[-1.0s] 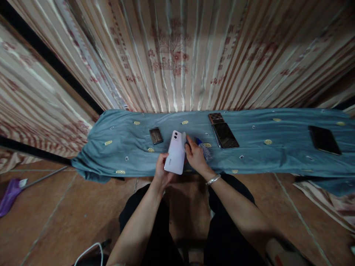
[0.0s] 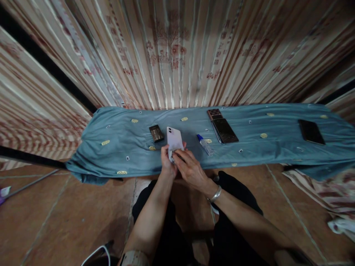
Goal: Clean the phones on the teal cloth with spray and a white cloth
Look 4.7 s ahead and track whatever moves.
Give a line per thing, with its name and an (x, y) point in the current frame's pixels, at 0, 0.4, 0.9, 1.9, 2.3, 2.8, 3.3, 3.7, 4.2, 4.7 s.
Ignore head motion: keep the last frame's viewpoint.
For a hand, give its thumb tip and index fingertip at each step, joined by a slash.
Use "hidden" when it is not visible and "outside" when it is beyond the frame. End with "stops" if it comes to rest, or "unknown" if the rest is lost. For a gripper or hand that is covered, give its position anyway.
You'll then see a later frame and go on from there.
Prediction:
lavender smartphone: (175, 143) (176, 140) (183, 146) (182, 144) (181, 144) (185, 146) (191, 154) (193, 156) stops
small white wiping cloth: (171, 155) (174, 153) (185, 138) (188, 142) (178, 154) (191, 145) (197, 141) (199, 142) (198, 139) (193, 138)
left hand: (169, 145)/(179, 139) (167, 140)/(180, 138) (175, 142)/(186, 139) unknown
right hand: (178, 163)/(170, 155) (177, 157)/(170, 147) (185, 146)/(179, 137) (193, 152)/(185, 140) (183, 164)/(174, 154) (192, 154)/(186, 145) (199, 147)/(193, 138) (201, 144)/(195, 137) (202, 144)/(196, 135) (197, 149)/(190, 140)

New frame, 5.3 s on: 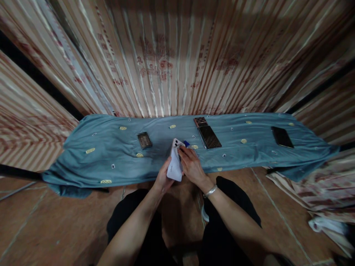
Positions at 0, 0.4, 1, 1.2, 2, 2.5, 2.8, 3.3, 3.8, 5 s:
lavender smartphone: (175, 160) (178, 161) (179, 164) (177, 160) (176, 158) (171, 153) (171, 153) (164, 152) (164, 150) (177, 153)
small white wiping cloth: (179, 149) (183, 149) (183, 147) (185, 148) (177, 151) (165, 163) (164, 165) (170, 162) (182, 158) (187, 164)
left hand: (171, 158)/(177, 153) (174, 159)/(180, 156) (177, 161)/(184, 159) (174, 159)/(179, 156) (168, 154)/(178, 151) (160, 150)/(175, 150) (159, 149)/(177, 151) (155, 148)/(169, 145) (151, 147)/(164, 143) (169, 150)/(170, 150)
right hand: (182, 158)/(175, 149) (186, 155)/(179, 146) (188, 151)/(181, 141) (188, 149)/(183, 141) (180, 159)/(175, 148) (171, 169)/(163, 157) (167, 171)/(160, 161) (173, 170)/(164, 162) (184, 159)/(180, 153) (183, 155)/(182, 156)

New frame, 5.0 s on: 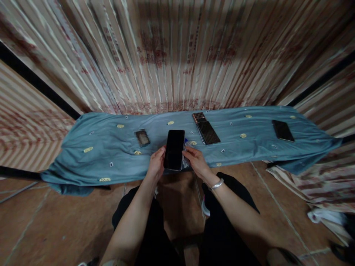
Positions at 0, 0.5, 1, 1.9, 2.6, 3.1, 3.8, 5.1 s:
lavender smartphone: (175, 150) (176, 149) (177, 149) (179, 156) (177, 160) (175, 159) (170, 149) (173, 151)
small white wiping cloth: (185, 160) (187, 156) (187, 146) hidden hidden (173, 141) (172, 154) (171, 149)
left hand: (166, 147)/(168, 147) (169, 148)/(172, 145) (172, 150)/(172, 143) (177, 155)/(176, 149) (176, 158)/(176, 151) (174, 155)/(173, 149) (159, 145)/(166, 147) (163, 150)/(169, 150)
right hand: (180, 151)/(180, 152) (184, 150)/(181, 147) (186, 150)/(182, 143) (183, 147)/(179, 134) (179, 149)/(170, 140) (176, 152)/(171, 141) (168, 168)/(158, 163) (172, 164)/(160, 156)

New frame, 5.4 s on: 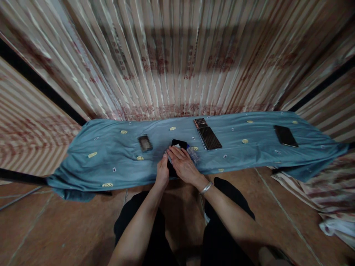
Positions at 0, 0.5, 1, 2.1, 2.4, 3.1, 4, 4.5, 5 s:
lavender smartphone: (176, 157) (175, 157) (168, 149) (167, 145) (167, 147) (166, 147) (170, 150) (181, 158) (183, 159)
small white wiping cloth: (175, 149) (180, 142) (171, 151) (184, 160) (184, 164) hidden (168, 163) hidden hidden
left hand: (168, 153)/(172, 153) (169, 153)/(172, 151) (161, 148)/(162, 144) (165, 147)/(168, 144) (165, 146)/(171, 146) (172, 150)/(162, 140) (163, 149)/(175, 148) (171, 153)/(182, 149) unknown
right hand: (174, 161)/(166, 151) (181, 144)/(178, 136) (175, 152)/(171, 152) (180, 157)/(180, 154) (178, 157)/(177, 157) unknown

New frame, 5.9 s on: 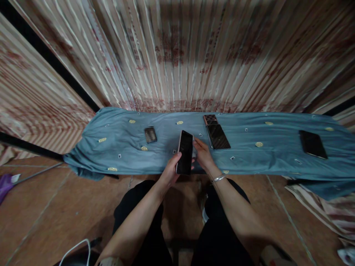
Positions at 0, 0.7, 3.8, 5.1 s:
lavender smartphone: (185, 153) (176, 146) (184, 157) (178, 158)
small white wiping cloth: hidden (188, 159) (191, 163) (176, 160)
left hand: (181, 152)/(188, 152) (172, 145)/(182, 145) (187, 161)/(180, 142) (169, 149)/(183, 151)
right hand: (192, 140)/(189, 136) (182, 149)/(180, 147) (183, 155)/(183, 159) (184, 170)/(172, 161)

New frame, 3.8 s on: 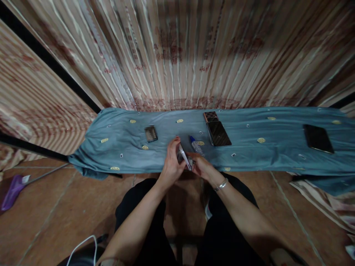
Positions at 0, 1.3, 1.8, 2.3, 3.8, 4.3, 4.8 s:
small white wiping cloth: (191, 161) (176, 158) (180, 150) (187, 142) (173, 155) (170, 162) (185, 140)
left hand: (188, 159)/(180, 140) (169, 147)/(183, 149) (174, 147)/(188, 149) unknown
right hand: (183, 153)/(184, 157) (184, 168)/(171, 159) (185, 159)/(175, 150) (190, 153)/(180, 145) (179, 166)/(167, 159) (179, 172)/(166, 163) (190, 153)/(181, 141)

